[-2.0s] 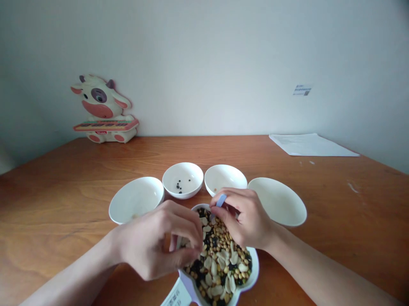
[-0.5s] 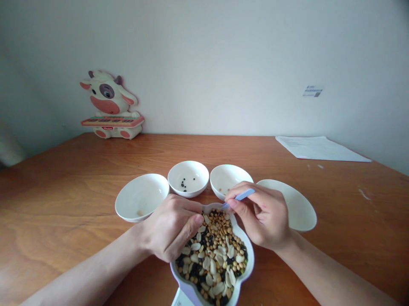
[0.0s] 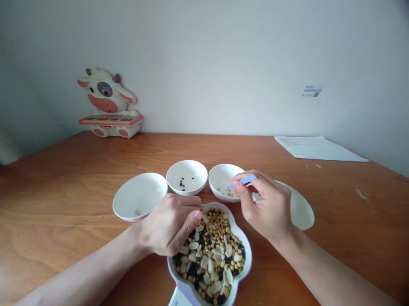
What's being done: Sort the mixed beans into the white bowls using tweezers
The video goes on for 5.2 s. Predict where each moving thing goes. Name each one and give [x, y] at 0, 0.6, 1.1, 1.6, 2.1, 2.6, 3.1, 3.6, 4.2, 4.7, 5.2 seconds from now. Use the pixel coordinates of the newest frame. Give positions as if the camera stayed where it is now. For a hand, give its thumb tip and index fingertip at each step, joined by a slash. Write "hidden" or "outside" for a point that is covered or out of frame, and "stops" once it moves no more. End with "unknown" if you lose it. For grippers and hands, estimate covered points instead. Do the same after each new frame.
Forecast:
light blue tweezers: [242, 182] [244, 181] [238, 192] [222, 228] [218, 228] [219, 217] [227, 212] [226, 213] [220, 222] stops
left hand: [202, 214]/[196, 234] [198, 208]/[194, 228] [196, 203]/[193, 224] [194, 205]/[194, 229] [181, 199]/[191, 231] [205, 234]/[207, 247] [206, 242]/[198, 253] [201, 239]/[194, 253] [195, 220]/[196, 238] [192, 211]/[189, 233] [194, 206]/[190, 228]
right hand: [238, 184]/[234, 189] [238, 181]/[236, 184] [229, 194]/[225, 197] [217, 229]/[216, 238] [214, 228]/[215, 237] [217, 220]/[217, 229] [222, 216]/[225, 226] [218, 218]/[218, 226] [215, 224]/[216, 235] [212, 225]/[212, 236] [212, 226]/[211, 238]

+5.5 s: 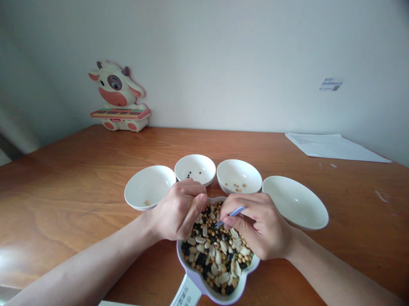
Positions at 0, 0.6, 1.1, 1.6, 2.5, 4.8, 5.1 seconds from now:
light blue tweezers: [231, 216] [228, 216] [227, 218] [230, 217] [272, 175] hidden hidden
small green bean: hidden hidden hidden hidden [269, 197] [283, 227] [283, 227]
left hand: [207, 198]/[200, 220] [206, 200]/[201, 220] [207, 201]/[200, 222] [206, 201]/[201, 223] [211, 207]/[209, 225] [224, 212]/[238, 204] [225, 213]/[240, 205]
right hand: [228, 216]/[226, 227] [224, 218]/[224, 228] [221, 219]/[222, 230] [226, 217]/[224, 228] [273, 174]/[271, 182] unknown

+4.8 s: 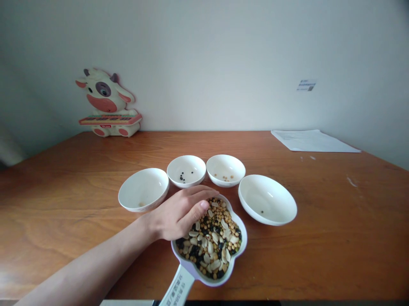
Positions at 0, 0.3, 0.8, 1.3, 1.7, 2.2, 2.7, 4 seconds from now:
light blue tweezers: hidden hidden hidden [304, 178] [223, 207] [223, 208] [226, 204] [225, 208]
left hand: [210, 204]/[224, 197] [211, 204]/[226, 198] [209, 203]/[224, 197] [207, 200]/[225, 199] [200, 199]/[212, 214] [202, 201]/[209, 218] [204, 203]/[207, 222] [203, 203]/[205, 221]

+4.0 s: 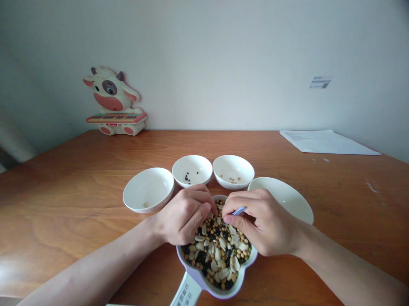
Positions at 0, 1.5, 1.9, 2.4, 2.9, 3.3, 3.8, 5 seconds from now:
light blue tweezers: [236, 213] [250, 179] [249, 179] [248, 178] [239, 283] [239, 281] [243, 283] [242, 270]
left hand: [212, 208]/[213, 227] [212, 207]/[216, 227] [209, 197]/[219, 213] [219, 214]/[229, 226] [231, 303]/[242, 279] [237, 305]/[255, 275] outside/[245, 271] outside/[251, 272]
right hand: [226, 215]/[228, 225] [248, 179]/[258, 195] [246, 180]/[255, 194] [247, 179]/[242, 186] [213, 260]/[203, 251] [210, 262]/[202, 255] [210, 260]/[209, 262] [207, 258]/[212, 254]

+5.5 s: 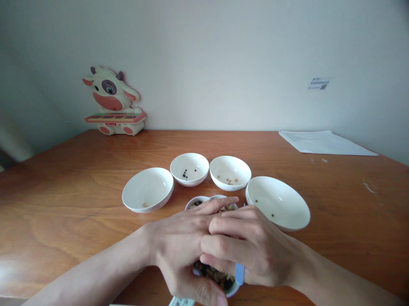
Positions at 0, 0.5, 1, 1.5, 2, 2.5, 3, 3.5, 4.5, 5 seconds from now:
light blue tweezers: [240, 271] [240, 267] [236, 268] [235, 275] [265, 235] [230, 242] [228, 210] [224, 218] [220, 220] [239, 207]
left hand: outside/[248, 272] outside/[243, 271] outside/[239, 274] outside/[235, 276] [193, 190]/[213, 224] [194, 187]/[204, 212] [197, 191]/[204, 217] stops
right hand: [206, 256]/[209, 252] [205, 254]/[214, 252] [208, 251]/[204, 247] [210, 257]/[206, 257] [250, 224]/[243, 244] [208, 247]/[218, 248] [214, 213]/[217, 224] [213, 221]/[216, 234] [210, 222]/[209, 231] [230, 205]/[229, 221]

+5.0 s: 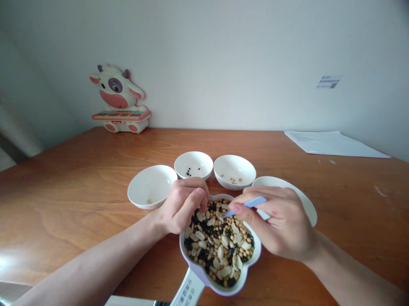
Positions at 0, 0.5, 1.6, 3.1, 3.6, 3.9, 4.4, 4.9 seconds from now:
light blue tweezers: [245, 206] [272, 173] [233, 224] [233, 225] [241, 220] [255, 202] [274, 177] [269, 182]
left hand: [204, 189]/[207, 217] [206, 188]/[208, 216] [205, 189]/[206, 215] [206, 190]/[207, 215] [205, 189]/[206, 216] [207, 190]/[207, 215] [209, 193]/[206, 219] [214, 199]/[204, 219]
right hand: [236, 203]/[235, 220] [261, 169]/[281, 190] [223, 228]/[223, 234] [221, 225]/[221, 235] [227, 221]/[226, 231] [245, 200]/[245, 213] [264, 172]/[283, 193] [261, 177]/[270, 197]

